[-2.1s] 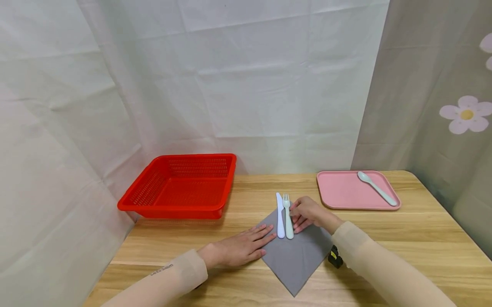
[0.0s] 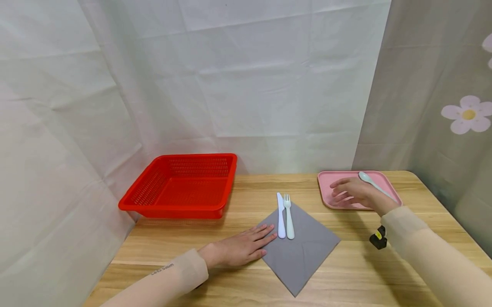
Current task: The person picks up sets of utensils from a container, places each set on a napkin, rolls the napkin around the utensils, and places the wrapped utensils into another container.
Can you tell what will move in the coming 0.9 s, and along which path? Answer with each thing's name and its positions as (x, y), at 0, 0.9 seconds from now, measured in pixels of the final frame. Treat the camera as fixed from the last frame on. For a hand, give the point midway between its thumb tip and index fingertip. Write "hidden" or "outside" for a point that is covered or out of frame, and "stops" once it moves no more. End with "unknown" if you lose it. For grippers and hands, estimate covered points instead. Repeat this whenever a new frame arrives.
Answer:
right hand: (325, 190) (347, 184)

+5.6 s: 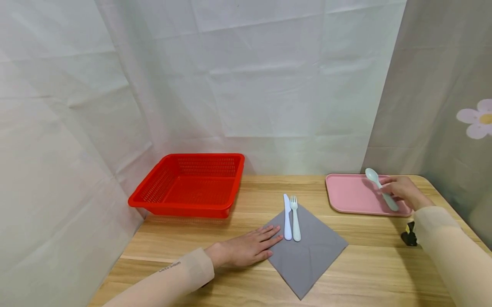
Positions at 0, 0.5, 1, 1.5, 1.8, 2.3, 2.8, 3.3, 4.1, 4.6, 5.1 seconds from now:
pale green plastic spoon: (382, 189) (378, 189) (374, 188) (368, 188) (364, 188) (358, 188) (354, 188) (348, 191) (340, 193) (332, 197) (327, 200)
right hand: (374, 187) (370, 186) (366, 184) (359, 184) (356, 184) (349, 184) (345, 185) (339, 187) (331, 189) (323, 194) (317, 198)

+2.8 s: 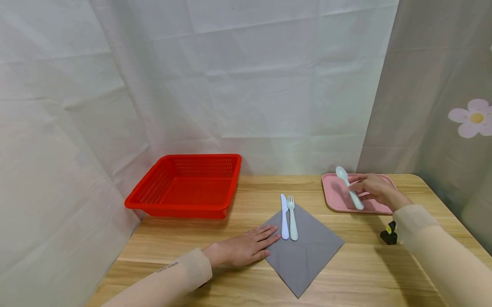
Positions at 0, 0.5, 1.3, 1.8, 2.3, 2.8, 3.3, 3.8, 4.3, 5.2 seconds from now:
pale green plastic spoon: (350, 188) (345, 190) (337, 192) (329, 196) (324, 200) (317, 205) (309, 211) (304, 214) (302, 216) (301, 218)
right hand: (342, 185) (336, 187) (328, 189) (320, 194) (314, 198) (308, 202) (300, 208) (295, 211) (294, 214) (292, 218)

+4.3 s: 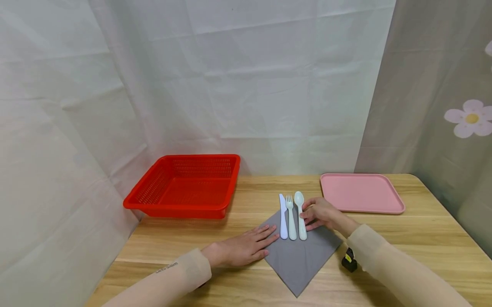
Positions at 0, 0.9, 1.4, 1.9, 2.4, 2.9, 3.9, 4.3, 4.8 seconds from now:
right hand: (292, 214) (290, 217) (291, 217) (292, 218) (294, 213) (297, 208) (299, 216) (301, 227) (303, 251)

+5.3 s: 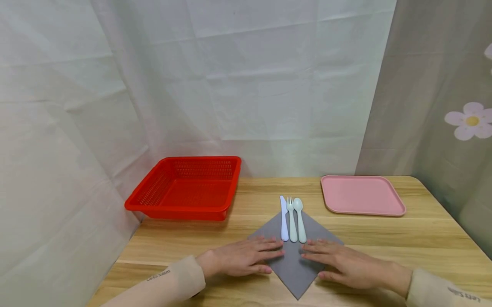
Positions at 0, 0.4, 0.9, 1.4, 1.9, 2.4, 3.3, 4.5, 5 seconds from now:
gray napkin: (297, 248) (297, 248) (297, 248) (297, 248) (297, 247) (297, 245) (296, 233) (296, 229) (298, 229)
left hand: (269, 263) (269, 268) (266, 265) (266, 266) (268, 262) (269, 254) (267, 236) (277, 224) (288, 226)
right hand: (301, 266) (304, 271) (308, 272) (304, 267) (307, 259) (306, 265) (306, 236) (301, 223) (300, 223)

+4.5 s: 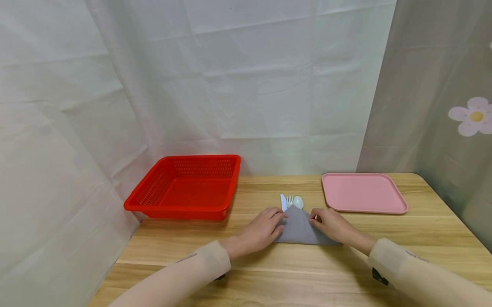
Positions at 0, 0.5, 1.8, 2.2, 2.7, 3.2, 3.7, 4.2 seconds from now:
left hand: (278, 223) (289, 226) stops
right hand: (301, 222) (301, 222) (299, 220) (297, 242) (297, 247) (302, 250) (313, 254) (327, 257)

